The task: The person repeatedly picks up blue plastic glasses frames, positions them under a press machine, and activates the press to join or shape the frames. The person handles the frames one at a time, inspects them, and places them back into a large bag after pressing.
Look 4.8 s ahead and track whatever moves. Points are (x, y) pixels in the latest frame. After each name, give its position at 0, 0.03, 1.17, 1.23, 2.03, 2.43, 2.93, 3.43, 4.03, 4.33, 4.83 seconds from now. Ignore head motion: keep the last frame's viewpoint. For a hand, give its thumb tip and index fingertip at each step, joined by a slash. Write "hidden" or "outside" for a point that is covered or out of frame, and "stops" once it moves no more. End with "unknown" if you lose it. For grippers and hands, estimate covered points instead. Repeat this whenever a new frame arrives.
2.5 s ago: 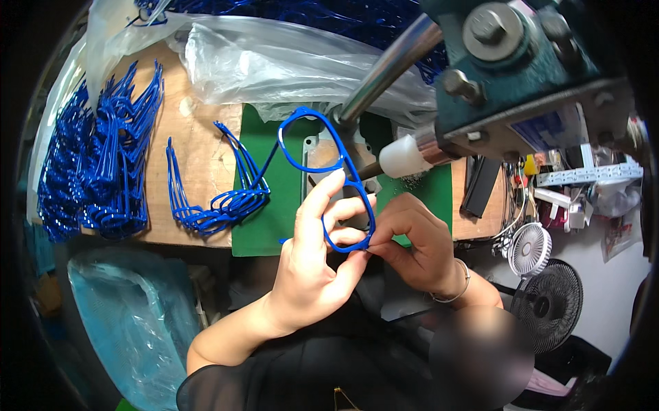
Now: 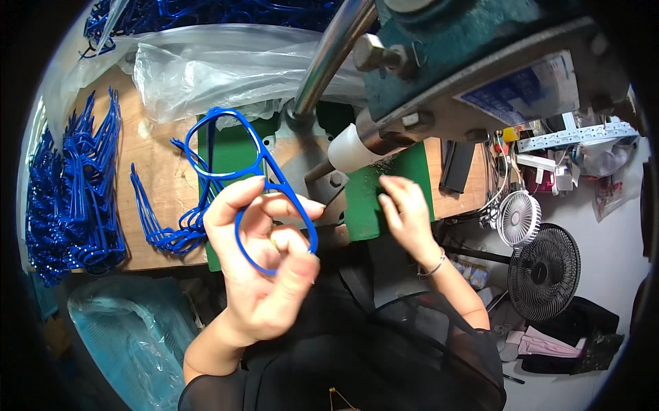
blue plastic glasses frame: (262, 180) (261, 178) (326, 274) (324, 276) (332, 280) (343, 211) (353, 205) (351, 205) (294, 250) (284, 217) (193, 229)
left hand: (322, 256)/(251, 165) (313, 249)/(248, 166) (344, 292)/(343, 244) (344, 294)/(343, 247) (351, 297)/(347, 247) (363, 202)/(341, 144) (378, 179)/(351, 133) (372, 179)/(340, 129) (314, 239)/(301, 183) (295, 230)/(287, 198) (209, 239)/(206, 223)
right hand: (383, 197)/(383, 182) (387, 192)/(389, 178) (342, 250)/(347, 242) (342, 253)/(348, 245) (359, 252)/(363, 238) (400, 187)/(404, 178) unknown

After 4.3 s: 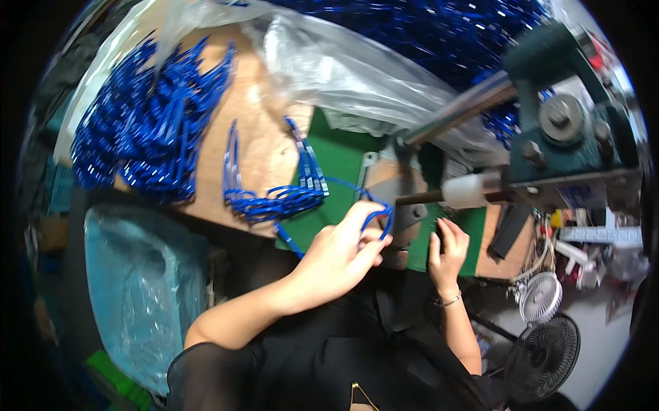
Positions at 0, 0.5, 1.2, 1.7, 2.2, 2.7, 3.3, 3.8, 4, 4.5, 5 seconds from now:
blue plastic glasses frame: (373, 224) (275, 203) hidden hidden hidden hidden hidden hidden hidden hidden hidden
blue plastic glasses frame: hidden hidden hidden hidden (330, 114) (323, 150) (340, 148) (408, 201) (399, 200) (407, 204) (407, 203)
left hand: (379, 238)/(380, 209) (286, 219)/(291, 204) (208, 121)/(226, 94) (399, 10)/(394, 17) (329, 140)/(320, 148) (266, 159)/(296, 169) (355, 203)/(320, 140) (409, 268)/(406, 196) (396, 274)/(396, 197) (400, 277)/(403, 198) (401, 280)/(401, 201)
right hand: (435, 235)/(441, 221) (436, 232)/(440, 220) (435, 233)/(438, 224) (432, 234)/(436, 227) (431, 226)/(439, 211) (439, 227)/(441, 225) (431, 227)/(434, 227) (419, 263)/(429, 256) (404, 267)/(416, 261) (407, 274)/(417, 265) (409, 273)/(417, 268)

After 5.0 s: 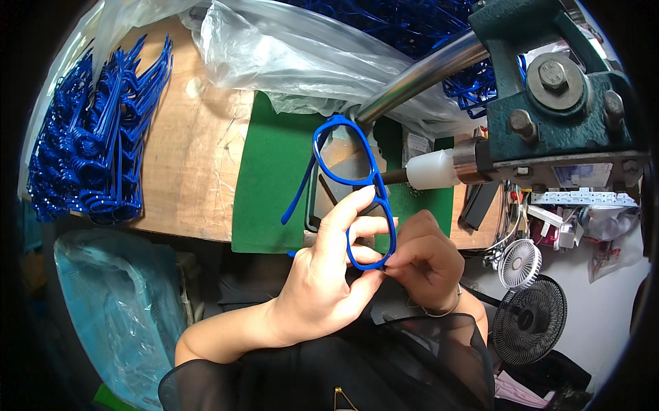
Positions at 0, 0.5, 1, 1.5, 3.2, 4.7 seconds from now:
blue plastic glasses frame: (369, 189) (374, 195) (378, 189) (372, 190) (419, 118) (360, 277)
left hand: (372, 273)/(361, 188) (371, 273)/(367, 193) (377, 277)/(369, 184) (375, 273)/(367, 188) (438, 196)/(432, 118) (370, 293)/(377, 251)

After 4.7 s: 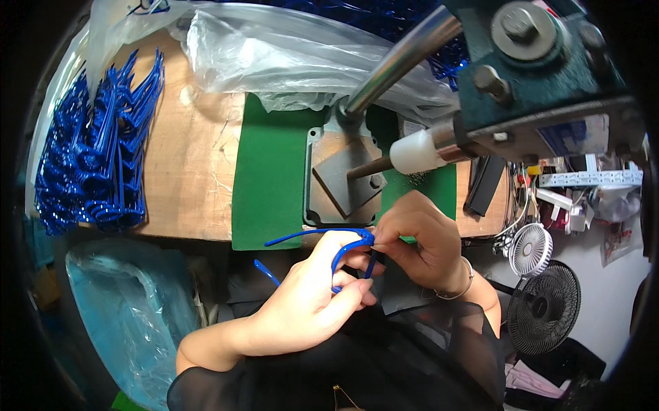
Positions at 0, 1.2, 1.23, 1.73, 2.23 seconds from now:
blue plastic glasses frame: (352, 269) (362, 282) (362, 277) (384, 210) (395, 204)
left hand: (364, 285)/(369, 241) (378, 291)/(382, 245) (377, 288)/(381, 243) (414, 197)/(394, 141) (430, 182)/(404, 143)
right hand: (373, 244)/(380, 238) (382, 254)/(355, 212) (381, 249)/(352, 205) (402, 221)/(389, 205) unknown

